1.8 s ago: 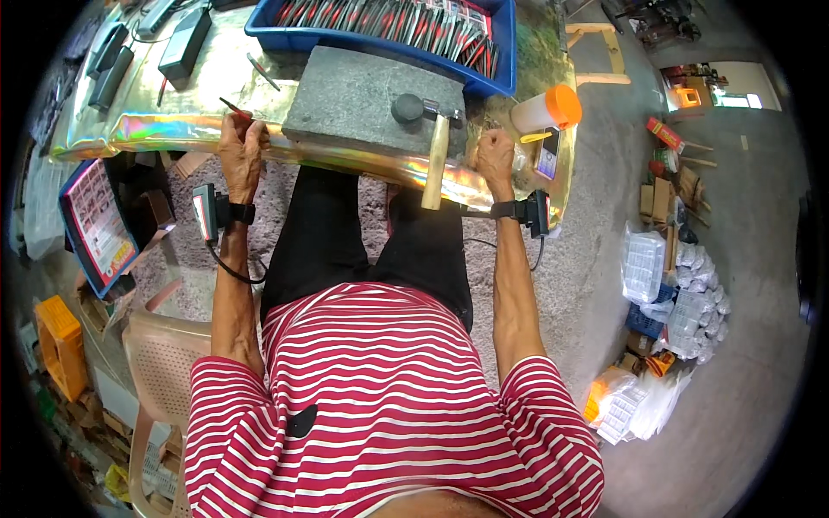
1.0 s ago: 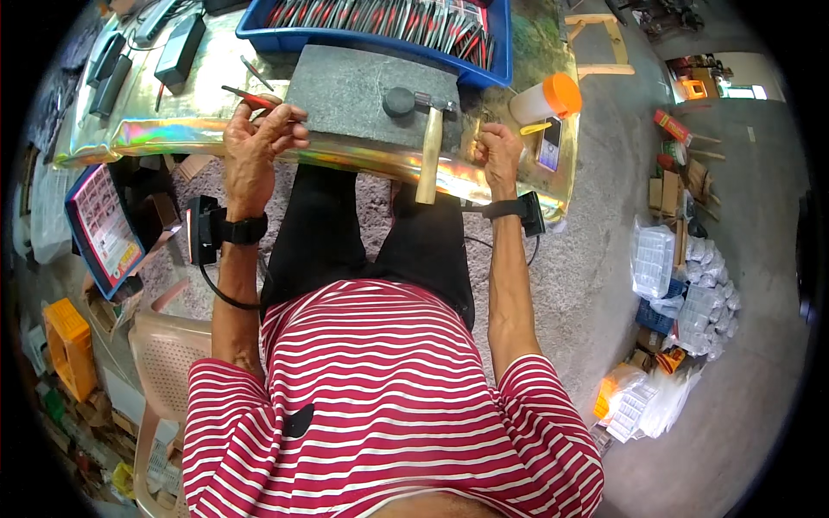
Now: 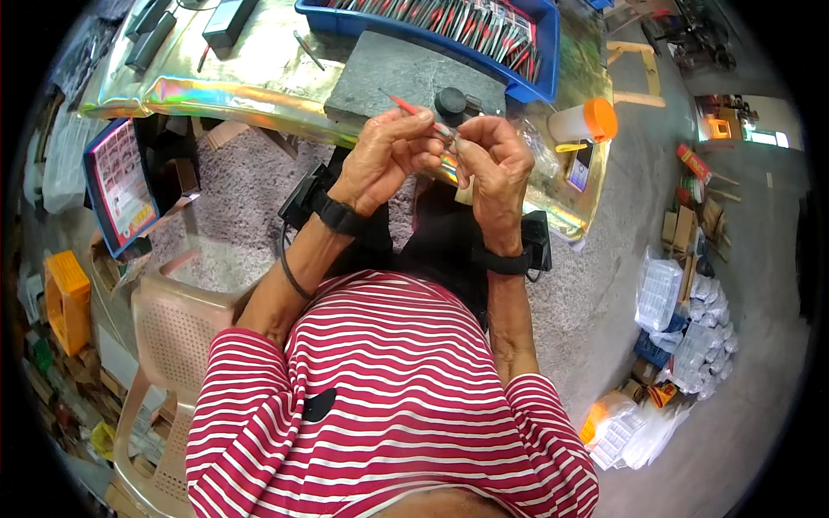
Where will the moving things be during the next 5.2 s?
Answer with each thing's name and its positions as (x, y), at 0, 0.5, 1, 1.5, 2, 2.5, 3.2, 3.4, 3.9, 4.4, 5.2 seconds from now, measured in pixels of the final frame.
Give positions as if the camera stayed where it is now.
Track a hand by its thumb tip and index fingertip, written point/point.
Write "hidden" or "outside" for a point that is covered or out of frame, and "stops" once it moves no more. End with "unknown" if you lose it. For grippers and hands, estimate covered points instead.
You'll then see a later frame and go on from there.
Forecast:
hammer with wooden handle: (471, 145) (471, 145) (471, 145) (471, 145) (471, 145) (474, 145) (474, 146) (474, 146) (483, 148) (563, 122) (537, 130)
slim red and grey metal tool: (417, 114) (421, 117) (415, 105) (427, 91) (444, 75) (443, 75) (445, 75) (451, 77) (467, 90) stops
left hand: (421, 111)/(433, 119) (424, 114)/(435, 121) (437, 119)/(436, 114) (445, 107)/(444, 101) (454, 89)/(452, 86) (452, 89)/(450, 87) (453, 88)/(453, 85) (454, 90)/(453, 86) (456, 101)/(460, 95) stops

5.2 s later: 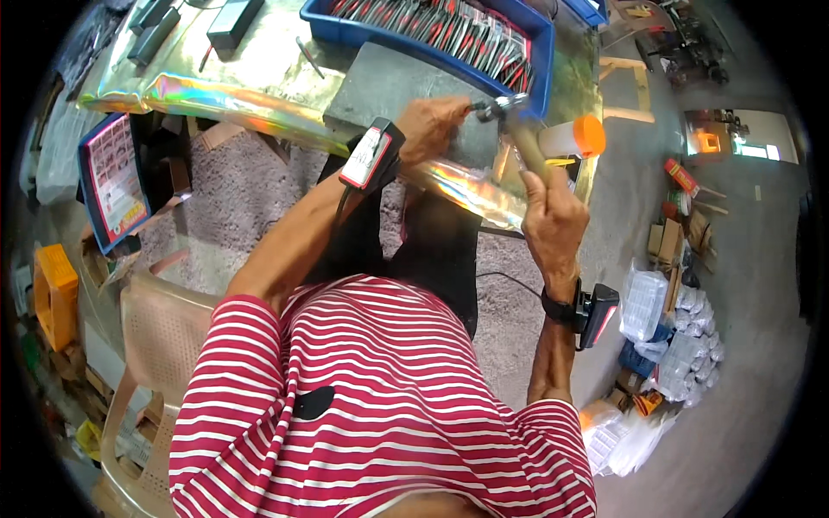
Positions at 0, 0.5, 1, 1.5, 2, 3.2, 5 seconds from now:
hammer with wooden handle: (528, 148) (540, 141) (494, 159) (487, 165) (460, 143) (493, 159) (469, 168)
slim red and grey metal tool: (468, 107) (467, 107) (455, 95) (410, 155) (408, 170) (404, 149) (443, 12)
left hand: (453, 120)/(458, 115) (453, 117)/(458, 110) (460, 110)/(460, 98) (422, 168)/(422, 167) (420, 182)/(416, 181) (427, 159)/(411, 171) (451, 31)/(440, 27)
right hand: (533, 176)/(542, 171) (537, 173)/(546, 175) (492, 173)/(478, 188) (484, 179)/(469, 191) (452, 169)/(462, 169) (495, 165)/(480, 173) (467, 173)/(452, 188)

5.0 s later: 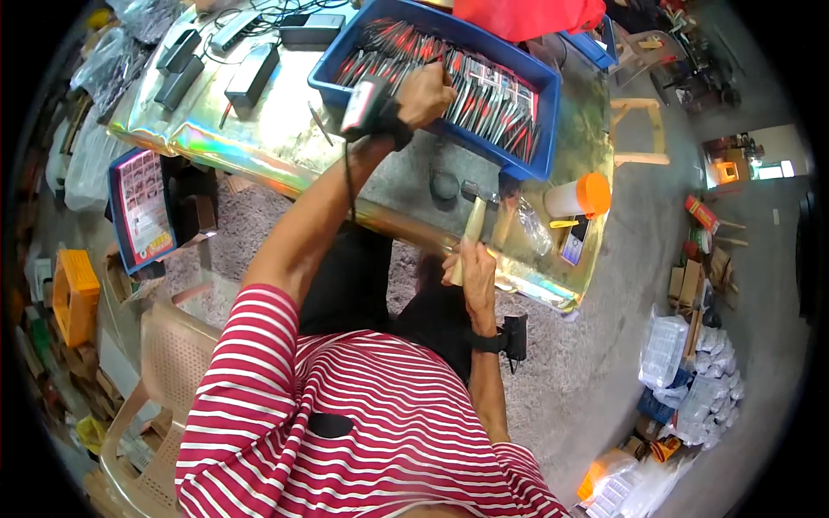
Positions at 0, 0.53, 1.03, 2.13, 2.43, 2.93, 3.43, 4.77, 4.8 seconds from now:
slim red and grey metal tool: (320, 124) (320, 124) hidden (311, 128) (306, 142) (287, 160) (313, 164) (424, 209) (424, 209)
left hand: (452, 92)/(441, 87) (456, 99)/(451, 96) (328, 113)/(323, 112) (318, 139)/(316, 131) (315, 146)/(314, 145) (295, 158)/(296, 154) (326, 170)/(328, 159) (433, 202)/(449, 203) (434, 203)/(450, 203)
right hand: (467, 238)/(455, 251) (469, 237)/(456, 252) (482, 239)/(459, 250) (509, 213)/(509, 214) (508, 211)/(509, 214) (503, 215)/(508, 215) (505, 217)/(508, 222) (472, 224)/(473, 222) (473, 224)/(473, 223)

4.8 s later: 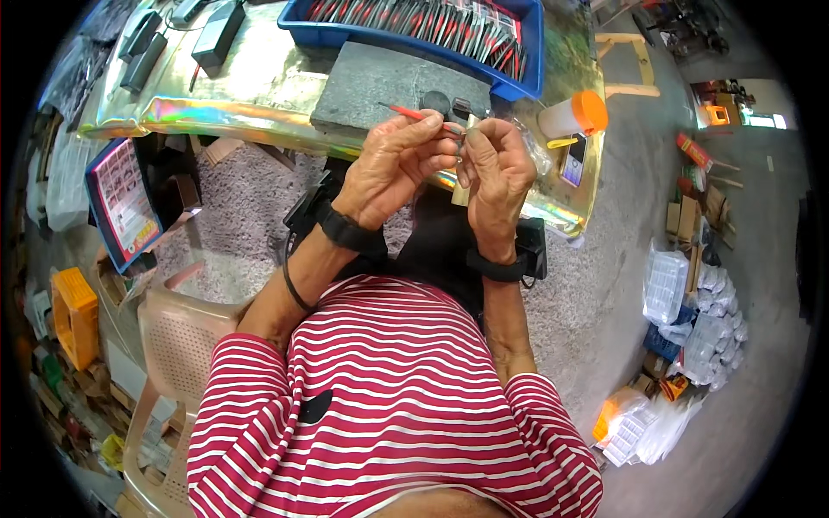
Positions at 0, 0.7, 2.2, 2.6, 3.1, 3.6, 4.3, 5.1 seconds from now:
hammer with wooden handle: (466, 142) (466, 142) (466, 142) (466, 142) (469, 149) (476, 149) (521, 118) (642, 111)
slim red and grey metal tool: (420, 117) (422, 126) (426, 76) (419, 76) (427, 78) (452, 89) stops
left hand: (428, 115)/(445, 117) (426, 123)/(442, 126) (435, 91)/(431, 86) (433, 90)/(430, 85) (434, 95)/(430, 88) (438, 102)/(443, 93) (449, 103)/(449, 97) (445, 104)/(450, 96)
right hand: (473, 134)/(472, 134) (472, 137)/(474, 135) (498, 158)/(491, 149) (483, 165)/(469, 179) (465, 163)/(452, 173) (479, 158)/(460, 164) (531, 150)/(537, 149) (601, 151)/(603, 150)

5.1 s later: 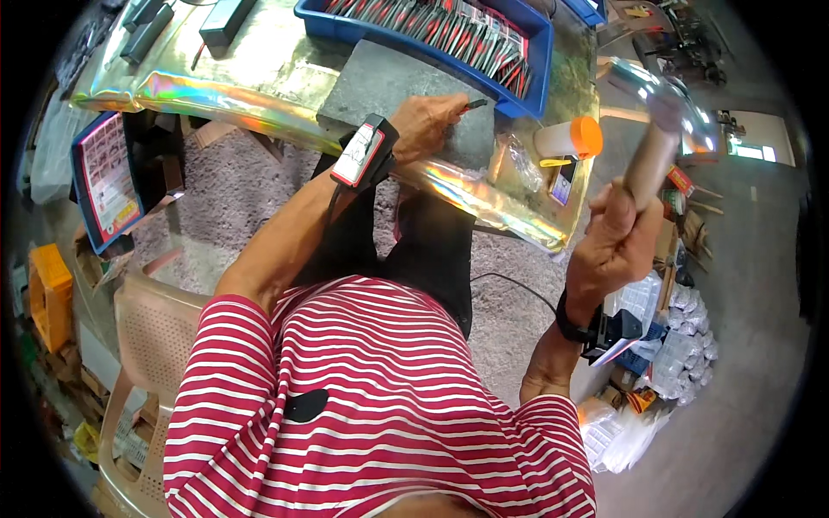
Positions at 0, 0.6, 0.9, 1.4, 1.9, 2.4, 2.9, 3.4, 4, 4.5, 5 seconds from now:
hammer with wooden handle: (652, 158) (494, 162) (467, 163) stops
slim red and grey metal tool: (466, 106) (454, 96) (420, 83) (430, 70) hidden hidden hidden hidden hidden hidden hidden
bunch of slim red and grey metal tools: hidden hidden hidden hidden hidden outside outside outside (432, 3) (442, 3) (445, 2)
left hand: (453, 116)/(460, 109) (454, 106)/(455, 99) (438, 90)/(437, 88) (441, 68)/(438, 71) (458, 45)/(445, 45) (466, 49)/(457, 44) (413, 3)/outside outside outside (435, 12)/outside (443, 13)/outside
right hand: (605, 184)/(605, 182) (494, 170)/(477, 184) (474, 165)/(451, 177) (474, 175)/(461, 189) (468, 185)/(463, 196) (488, 157)/(488, 161) (498, 20)/(498, 29) outside (446, 7)/(455, 20) (438, 4)/(444, 14) (447, 8)/(448, 16)

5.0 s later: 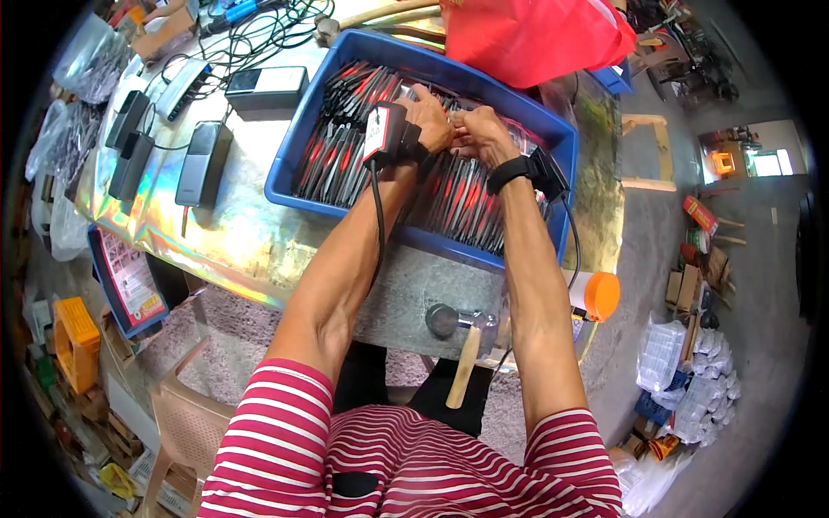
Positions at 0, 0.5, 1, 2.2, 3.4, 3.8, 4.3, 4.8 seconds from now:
left hand: (445, 125)/(418, 101) (447, 129)/(416, 100) (441, 120)/(411, 98) (454, 122)/(430, 118) (451, 124)/(428, 120) (446, 124)/(433, 121) (446, 125)/(433, 120) (442, 128)/(430, 115)
right hand: (450, 115)/(452, 126) (451, 115)/(452, 126) (448, 114)/(448, 123) (448, 111)/(447, 123) (445, 109)/(444, 114) (446, 103)/(445, 114) (451, 104)/(452, 116) (452, 102)/(447, 109)

